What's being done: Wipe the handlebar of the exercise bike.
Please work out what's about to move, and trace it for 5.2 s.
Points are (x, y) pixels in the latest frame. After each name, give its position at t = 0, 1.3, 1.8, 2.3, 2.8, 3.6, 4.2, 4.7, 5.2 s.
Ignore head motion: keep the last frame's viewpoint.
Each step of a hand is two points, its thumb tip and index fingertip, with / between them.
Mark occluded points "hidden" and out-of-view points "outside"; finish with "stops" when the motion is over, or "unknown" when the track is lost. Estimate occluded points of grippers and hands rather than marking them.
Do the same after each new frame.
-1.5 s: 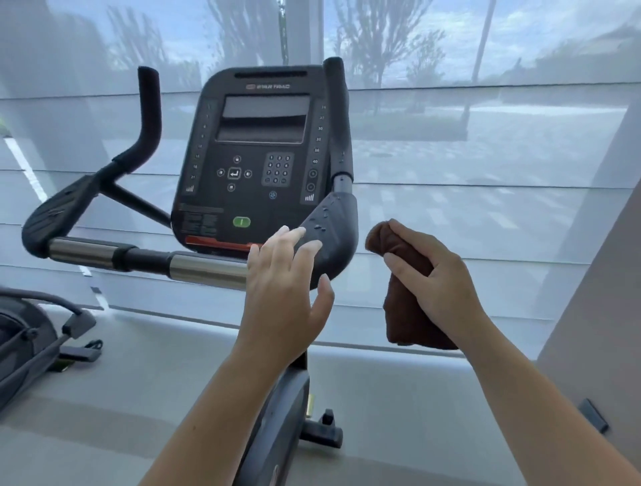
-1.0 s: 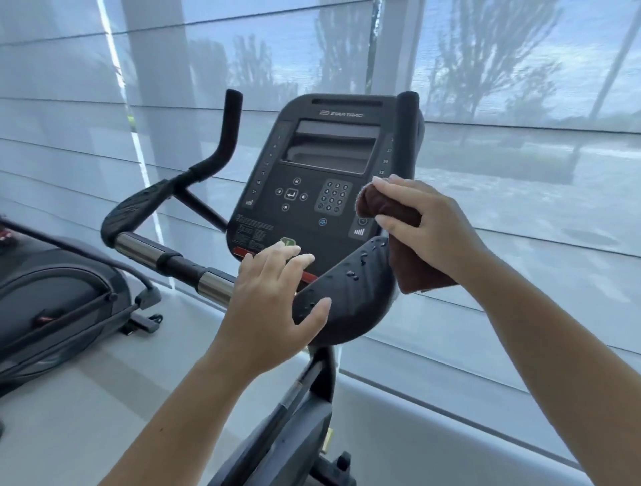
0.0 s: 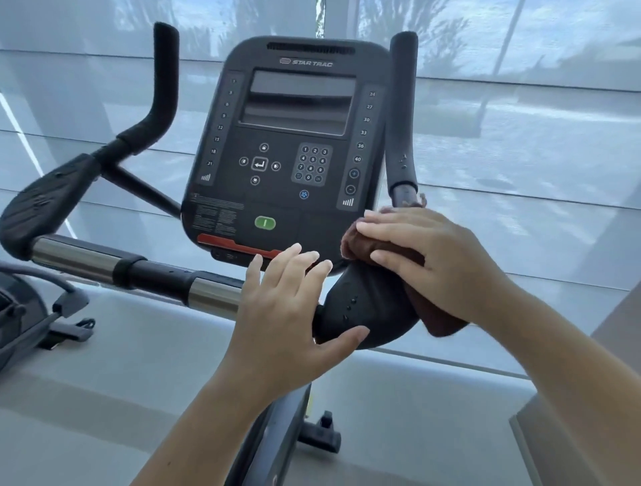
brown cleaning cloth: (403, 269) (365, 306) (355, 303) (347, 314) (347, 315) (404, 308) (421, 309) (423, 298) (418, 308)
left hand: (359, 322)/(322, 272) (335, 363)/(305, 287) (317, 349)/(288, 296) (310, 331)/(285, 295) (304, 328)/(288, 297) (328, 327)/(316, 294) (366, 324)/(343, 283) (377, 312)/(345, 279) (357, 329)/(347, 277)
right hand: (370, 250)/(355, 224) (332, 264)/(325, 242) (335, 253)/(330, 232) (327, 266)/(326, 249) (332, 293)/(343, 259) (427, 260)/(439, 238) (444, 271)/(447, 249) (440, 260)/(442, 247) (449, 280)/(445, 261)

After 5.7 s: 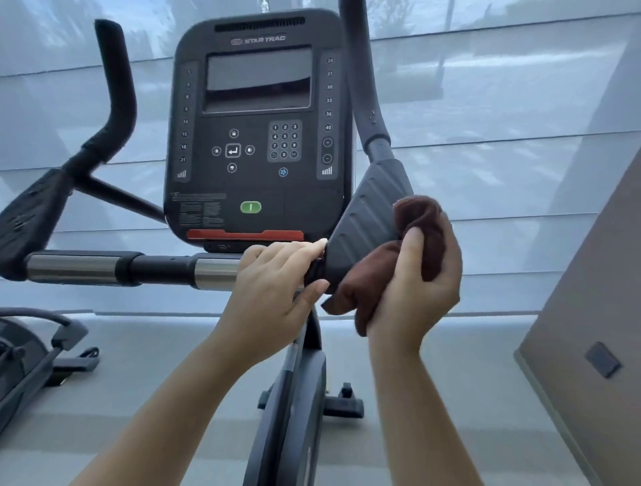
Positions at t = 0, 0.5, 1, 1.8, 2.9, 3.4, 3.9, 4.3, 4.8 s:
brown cleaning cloth: (387, 265) (382, 267) (424, 202) (383, 147) (397, 141) (395, 142) (392, 143) (398, 162) (384, 123)
left hand: (325, 272)/(323, 246) (324, 268)/(324, 247) (373, 217)/(356, 200) (393, 196)/(371, 193) (403, 180)/(388, 174) unknown
right hand: (419, 231)/(433, 212) (407, 237)/(432, 216) (418, 167)/(426, 143) (368, 135)/(358, 122) (381, 134)/(368, 118) unknown

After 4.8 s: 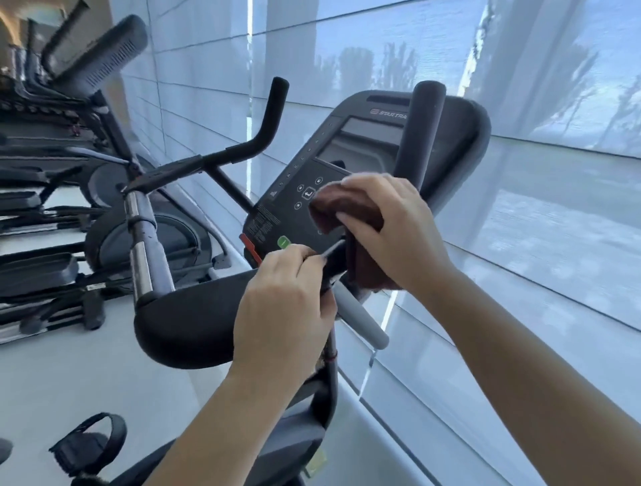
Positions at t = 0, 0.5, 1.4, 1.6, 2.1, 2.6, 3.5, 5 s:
brown cleaning cloth: (357, 228) (337, 261) (360, 231) (367, 235) (413, 194) (410, 216) (422, 185) (385, 244)
left hand: (320, 299)/(317, 269) (319, 292)/(308, 268) (321, 301)/(306, 281) (343, 284)/(336, 258) (379, 242)/(378, 224) (372, 242)/(380, 222) (369, 247)/(379, 222) (322, 288)/(335, 270)
right hand: (343, 210)/(345, 183) (327, 238)/(319, 226) (353, 230)/(352, 208) (374, 224)/(369, 199) (413, 183)/(432, 153) (417, 202)/(430, 176) (428, 166)/(438, 138) (384, 216)/(383, 192)

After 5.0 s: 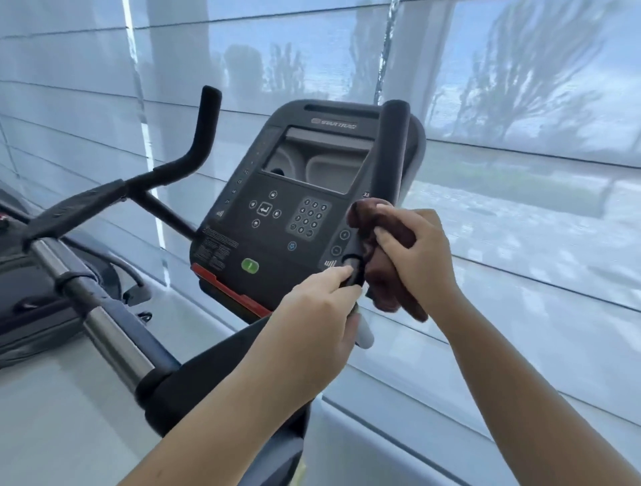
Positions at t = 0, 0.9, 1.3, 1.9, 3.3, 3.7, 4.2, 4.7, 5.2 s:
brown cleaning cloth: (385, 253) (384, 234) (371, 158) (363, 135) (361, 158) (391, 221) (376, 241) (359, 310) (425, 274)
left hand: (351, 311)/(354, 289) (298, 318)/(316, 291) (243, 327)/(281, 316) (242, 337)/(285, 325) (233, 369)/(274, 354) (277, 356)/(315, 321) (329, 365)/(333, 320) (329, 367)/(334, 315) (364, 313)/(367, 284)
right hand: (378, 228)/(374, 206) (388, 210)/(390, 183) (366, 156)/(366, 137) (360, 131)/(368, 126) (347, 162)/(356, 163) (395, 197)/(388, 181) (378, 213)/(376, 199) (364, 276)/(364, 262) (439, 244)/(441, 238)

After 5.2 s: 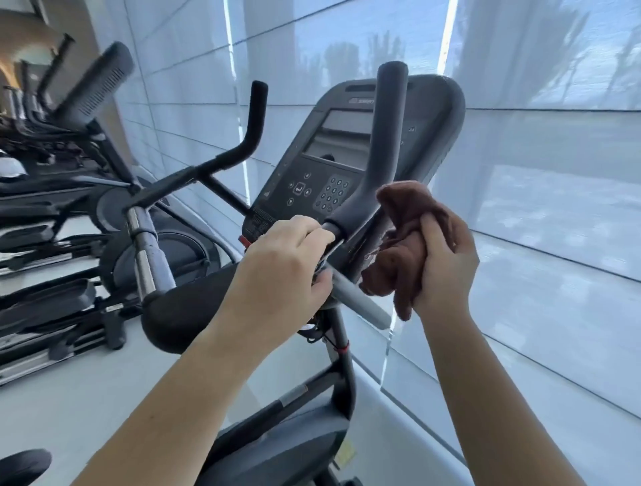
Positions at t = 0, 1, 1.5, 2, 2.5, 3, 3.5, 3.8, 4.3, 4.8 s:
brown cleaning cloth: (405, 246) (375, 220) (378, 185) (391, 121) (394, 135) (394, 151) (394, 167) (395, 119) (377, 182) (332, 321)
left hand: (318, 272)/(323, 246) (340, 237)/(348, 204) (343, 232)/(359, 198) (347, 229)/(365, 198) (344, 232)/(357, 200) (340, 234)/(360, 199) (342, 233)/(360, 199) (343, 232)/(359, 200) (338, 237)/(352, 201) (256, 315)/(265, 285)
right hand: (423, 214)/(423, 207) (380, 202)/(398, 180) (381, 170)/(391, 145) (393, 99)/(397, 68) (402, 114)/(401, 95) unknown

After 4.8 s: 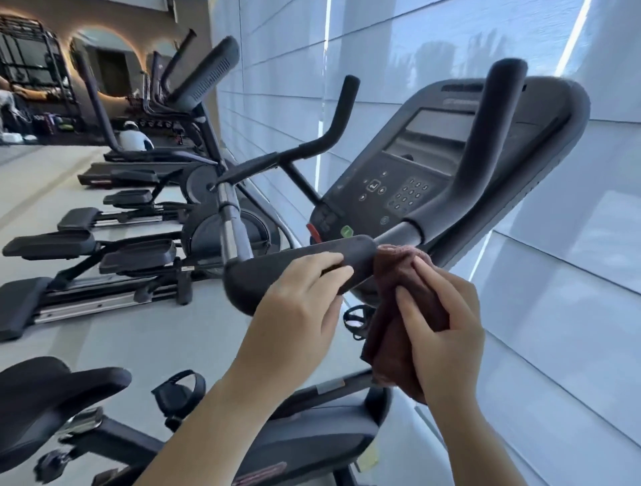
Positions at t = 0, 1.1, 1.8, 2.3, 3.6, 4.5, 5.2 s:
brown cleaning cloth: (401, 317) outside outside outside (130, 220) (216, 160) (218, 184)
left hand: (330, 294)/(342, 268) outside outside outside (139, 205)/(145, 199) (233, 172)/(239, 166) (230, 176)/(237, 169)
right hand: (397, 292)/(409, 259) outside outside outside (137, 217)/(148, 206) (222, 148)/(221, 140) (228, 177)/(235, 171)

